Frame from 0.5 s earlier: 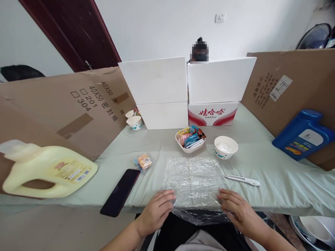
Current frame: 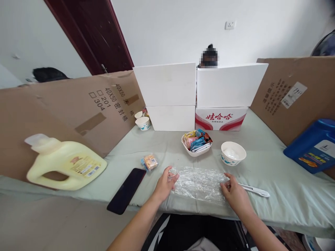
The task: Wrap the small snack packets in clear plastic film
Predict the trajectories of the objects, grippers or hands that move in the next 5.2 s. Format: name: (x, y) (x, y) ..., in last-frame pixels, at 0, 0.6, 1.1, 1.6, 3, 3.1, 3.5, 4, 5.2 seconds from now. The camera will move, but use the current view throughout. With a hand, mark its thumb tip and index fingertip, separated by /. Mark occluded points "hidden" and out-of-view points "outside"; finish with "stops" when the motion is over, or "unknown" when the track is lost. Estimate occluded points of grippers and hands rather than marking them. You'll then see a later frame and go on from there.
clear plastic film sheet: (199, 185) (196, 185) (197, 182) (196, 182) (195, 184) (193, 187) (196, 191) (197, 185) (196, 186)
left hand: (177, 175)/(173, 167) (169, 171)/(171, 172) (175, 166)/(176, 164) (172, 166)/(175, 162) (178, 211)/(182, 190) (174, 211)/(181, 194) (166, 199)/(170, 202) (172, 175)/(173, 175) (185, 187)/(183, 172)
right hand: (223, 182)/(224, 175) (221, 179)/(222, 171) (223, 179)/(221, 172) (224, 181)/(220, 177) (209, 201)/(206, 183) (217, 213)/(211, 194) (228, 210)/(223, 209) (223, 182)/(223, 186) (206, 210)/(207, 184)

